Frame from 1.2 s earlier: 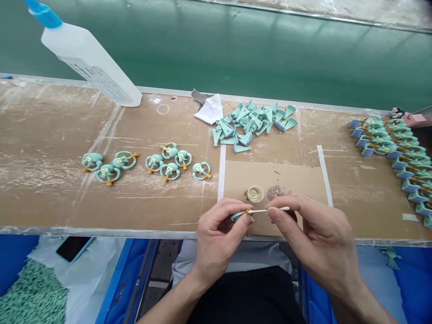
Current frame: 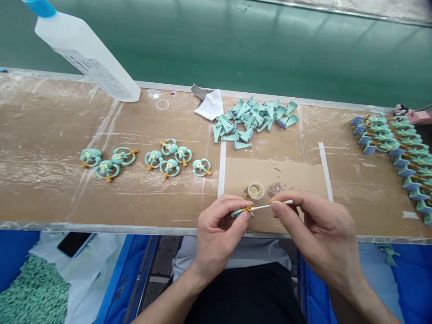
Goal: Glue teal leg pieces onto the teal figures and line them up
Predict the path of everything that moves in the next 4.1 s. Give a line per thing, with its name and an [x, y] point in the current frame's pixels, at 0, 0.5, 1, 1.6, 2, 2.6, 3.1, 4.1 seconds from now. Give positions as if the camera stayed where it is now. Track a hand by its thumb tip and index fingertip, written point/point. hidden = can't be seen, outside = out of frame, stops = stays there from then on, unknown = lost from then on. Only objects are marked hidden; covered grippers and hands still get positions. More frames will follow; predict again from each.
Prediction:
white cotton swab: [271, 205] [270, 204] [260, 189] [261, 183] stops
teal figure with looped arms: [241, 212] [241, 212] [239, 212] [238, 212] [240, 213] [240, 215] [246, 219] [248, 233]
teal leg piece: hidden hidden hidden hidden hidden [274, 215] [266, 230] [262, 250]
left hand: [251, 211]/[255, 209] [252, 212]/[256, 211] [248, 211]/[255, 212] [245, 211]/[252, 210] [246, 211]/[253, 210] [249, 211]/[255, 207] [251, 215]/[257, 210] [244, 229]/[265, 224]
right hand: [277, 203]/[272, 212] [275, 203]/[271, 213] [267, 183]/[267, 191] [269, 126]/[261, 129] [269, 126]/[261, 134] [273, 205]/[272, 205] [263, 218]/[262, 224] [261, 222]/[267, 239]

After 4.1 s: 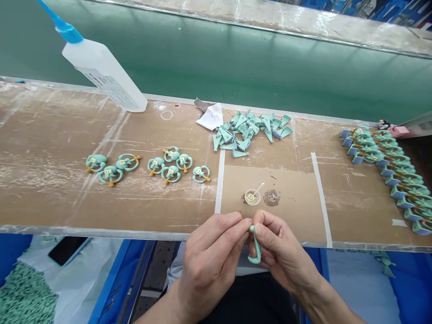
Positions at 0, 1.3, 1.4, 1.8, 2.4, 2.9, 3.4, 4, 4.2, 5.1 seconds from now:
white cotton swab: [257, 191] [257, 191] [257, 191] [257, 191] [257, 191] [256, 193] [263, 196] [262, 200] [271, 195] [265, 205]
teal figure with looped arms: [243, 230] [243, 232] [245, 232] [380, 170] [381, 160] [375, 164] stops
teal leg piece: [255, 247] [231, 258] [231, 260] [356, 170] [363, 158] [362, 168] stops
teal figure with looped arms: [201, 174] [201, 174] [201, 174] [201, 174] [206, 181] [201, 186] [219, 205] [232, 211] stops
left hand: [240, 233]/[259, 227] [228, 224]/[239, 202] [229, 223]/[239, 201] [208, 187]/[200, 169] [207, 184]/[204, 184] [205, 188]/[207, 183] [225, 202]/[229, 201] [240, 210]/[248, 206] stops
right hand: [256, 225]/[262, 242] [244, 243]/[240, 232] [246, 242]/[242, 234] [374, 168]/[372, 169] [362, 162]/[366, 154] [258, 192]/[257, 199] [268, 195]/[267, 205] [270, 201]/[263, 206] [277, 196]/[270, 200] [271, 205]/[265, 209]

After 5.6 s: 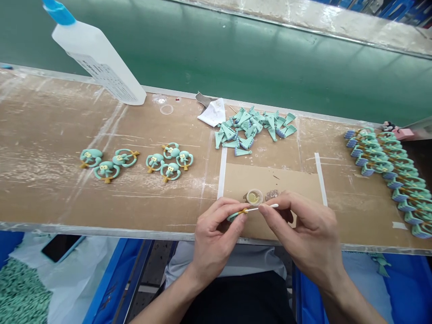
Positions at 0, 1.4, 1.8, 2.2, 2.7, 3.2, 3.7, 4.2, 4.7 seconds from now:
white cotton swab: [261, 208] [262, 205] [261, 208] [263, 208] [263, 206] [269, 206] [258, 188] stops
teal leg piece: hidden hidden hidden hidden hidden hidden hidden [278, 133] [278, 163]
right hand: [265, 205]/[268, 218] [265, 206]/[261, 213] [266, 208]/[261, 218] [269, 206]/[264, 217] [269, 204]/[266, 213] [273, 205]/[270, 210] [272, 179]/[271, 182] [277, 140]/[272, 139] [284, 161]/[273, 163]

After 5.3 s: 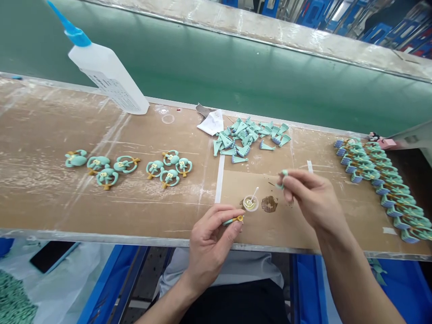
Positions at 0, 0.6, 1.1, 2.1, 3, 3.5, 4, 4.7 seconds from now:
teal figure with looped arms: [233, 221] [241, 224] [248, 235] [236, 229] [268, 235] [387, 183] [372, 183] [372, 183]
teal leg piece: [283, 180] [256, 235] [262, 250] [226, 249] [256, 254] [364, 183] [360, 185] [360, 185]
teal figure with looped arms: [169, 177] [169, 177] [169, 177] [169, 177] [169, 177] [169, 177] [172, 179] [198, 201]
left hand: [238, 222]/[246, 218] [247, 225]/[254, 219] [248, 236]/[261, 230] [233, 224]/[237, 230] [230, 225]/[239, 198] unknown
right hand: [279, 180]/[276, 178] [256, 229]/[257, 233] [261, 229]/[266, 246] [244, 243]/[240, 244] [266, 233]/[263, 234] [377, 175]/[381, 181] [319, 190]/[317, 183] [258, 201]/[255, 211]

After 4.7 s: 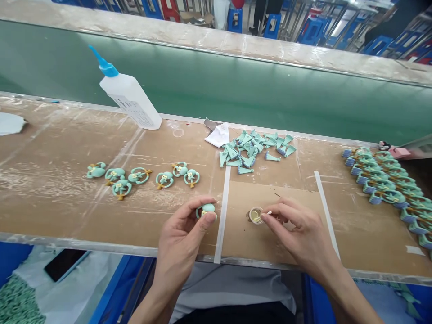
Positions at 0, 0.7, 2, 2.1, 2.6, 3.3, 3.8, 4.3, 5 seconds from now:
white cotton swab: [265, 215] [265, 220] [275, 219] [273, 219] [266, 221] [275, 224] [271, 225] stops
teal figure with looped arms: [206, 212] [214, 209] [242, 225] [242, 226] [241, 229] [248, 234] stops
left hand: [213, 211]/[210, 201] [215, 212]/[221, 196] [246, 223]/[251, 220] [247, 224]/[253, 225] [251, 230]/[257, 226] [258, 236]/[262, 229] stops
right hand: [266, 213]/[263, 223] [275, 221]/[265, 228] [278, 220]/[276, 220] [276, 221]/[273, 220] [269, 221]/[265, 228] [279, 223]/[276, 230] [275, 224]/[272, 232] [273, 226]/[269, 235] [275, 226]/[275, 236]

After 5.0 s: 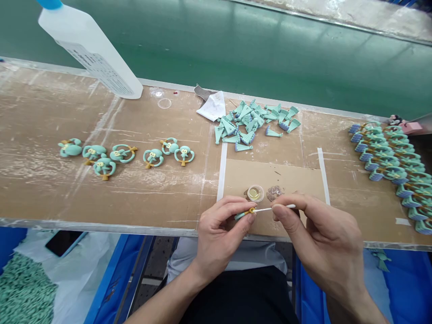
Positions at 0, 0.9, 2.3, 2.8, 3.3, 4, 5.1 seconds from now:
white cotton swab: [273, 208] [273, 207] [260, 185] stops
teal figure with looped arms: [244, 213] [244, 214] [242, 214] [237, 211] [238, 212] [245, 214] [255, 227]
teal leg piece: [273, 132] [273, 132] [273, 132] [271, 133] [282, 149] [278, 209] [272, 244]
left hand: [255, 215]/[259, 210] [254, 216]/[259, 209] [250, 215]/[256, 209] [247, 214]/[252, 208] [248, 215]/[252, 209] [253, 214]/[259, 209] [251, 226]/[266, 221]
right hand: [275, 205]/[274, 215] [276, 204]/[275, 215] [274, 174]/[272, 179] [282, 137]/[274, 139] [283, 151]/[273, 148] [274, 206]/[271, 204] [266, 219]/[269, 237]

